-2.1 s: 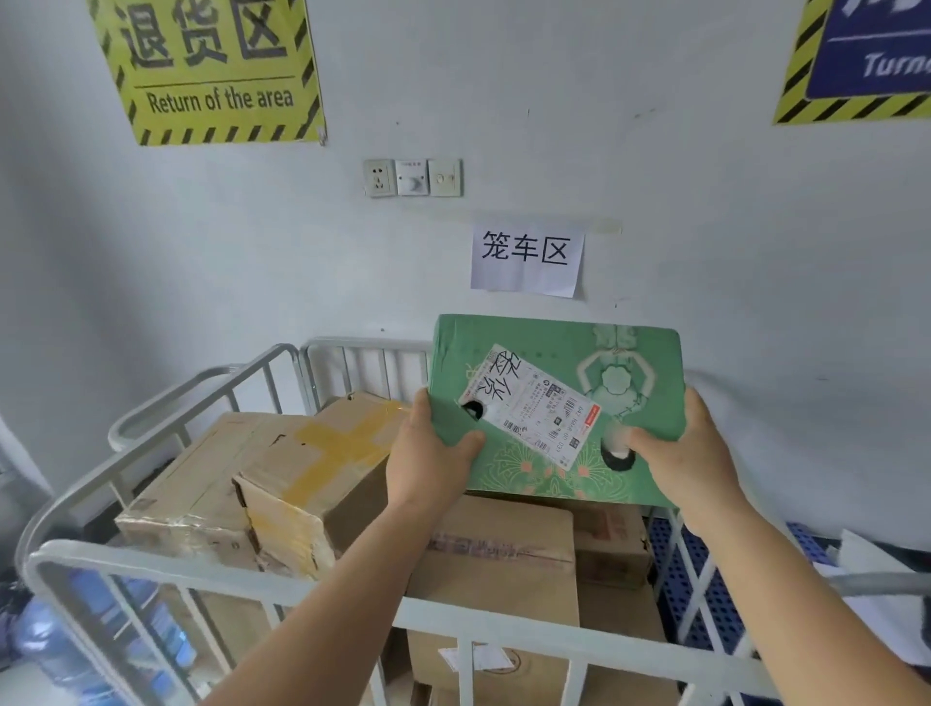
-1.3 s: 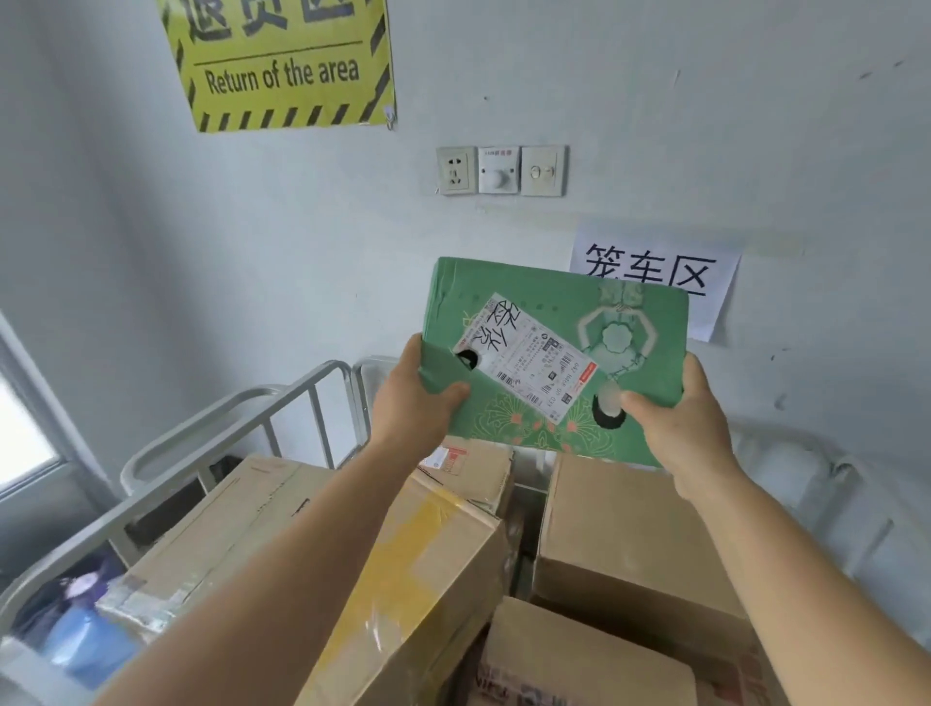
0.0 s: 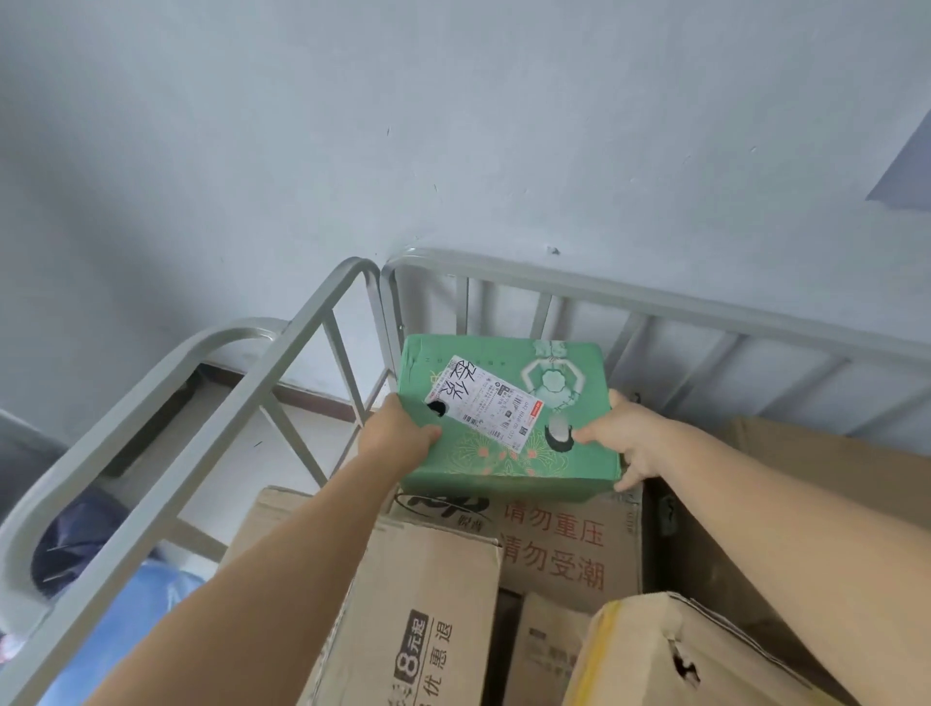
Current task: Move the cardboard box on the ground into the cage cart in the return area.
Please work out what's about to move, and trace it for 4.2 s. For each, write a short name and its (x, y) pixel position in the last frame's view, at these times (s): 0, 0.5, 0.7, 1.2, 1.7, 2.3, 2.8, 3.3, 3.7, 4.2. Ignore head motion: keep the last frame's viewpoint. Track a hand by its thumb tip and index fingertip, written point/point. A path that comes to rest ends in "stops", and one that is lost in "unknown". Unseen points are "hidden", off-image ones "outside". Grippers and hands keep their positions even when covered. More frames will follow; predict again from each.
green box with shipping label: (506, 412) (492, 428) (492, 427) (442, 414) (423, 403) stops
cardboard box with yellow tape cross: (684, 662) (684, 662) (684, 662) (684, 662) (684, 662) outside (684, 704) (636, 405) (582, 446) (576, 459)
left hand: (436, 426)/(407, 411) (440, 447)/(388, 388) (446, 443)/(420, 355) (414, 457)/(369, 388) (483, 445)/(435, 384) outside/(634, 695) outside/(641, 581) (624, 354)/(586, 300) (568, 416)/(527, 375) (551, 449)/(523, 392)
right hand: (575, 446)/(585, 416) (547, 447)/(578, 440) (538, 459)/(555, 450) (460, 443)/(497, 416) (495, 421)/(526, 389) outside outside (761, 381)/(844, 340) (649, 412)/(695, 383) (599, 475)/(650, 407)

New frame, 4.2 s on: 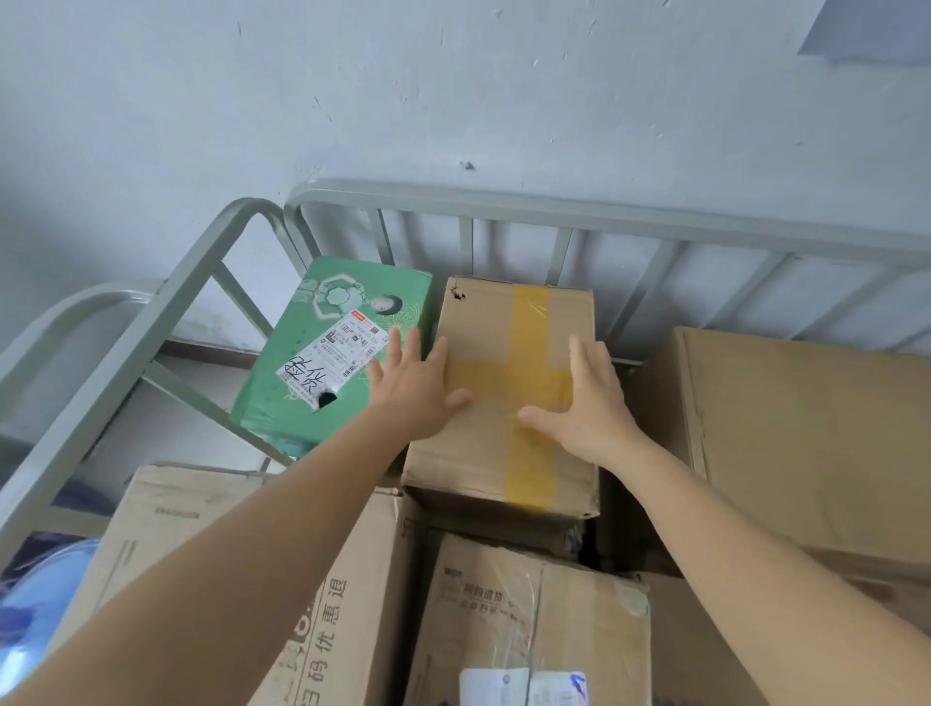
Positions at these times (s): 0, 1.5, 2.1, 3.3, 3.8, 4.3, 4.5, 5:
cardboard box with black 8 print and QR code: (240, 590) (273, 640) (183, 660) outside outside outside outside outside
left hand: (469, 387)/(439, 330) (156, 676)/(94, 570) outside outside outside outside outside outside
right hand: (516, 408)/(572, 331) outside/(393, 596) outside/(475, 682) unknown

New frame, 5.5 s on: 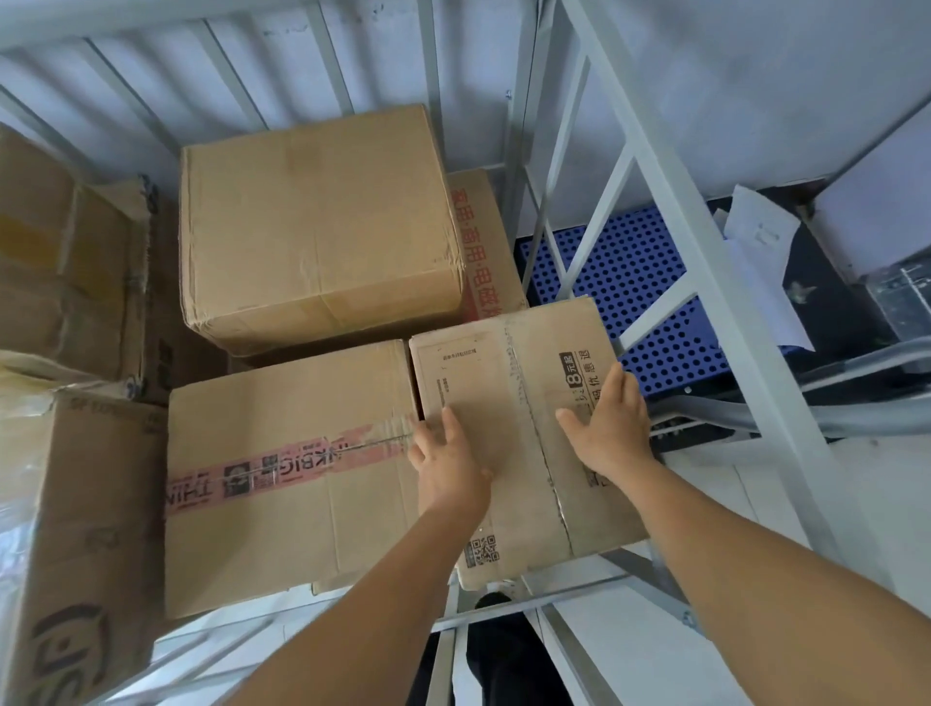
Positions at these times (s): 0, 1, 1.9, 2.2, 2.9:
cardboard box with black 8 print and QR code: (527, 437) (527, 434) (463, 493) stops
cardboard SF box with white label: (73, 546) (73, 546) (73, 546) outside outside
left hand: (482, 467)/(442, 404) (456, 496)/(426, 404) outside outside outside
right hand: (558, 406)/(624, 361) (480, 538)/(467, 435) outside/(40, 540) outside/(45, 516) outside/(32, 539)

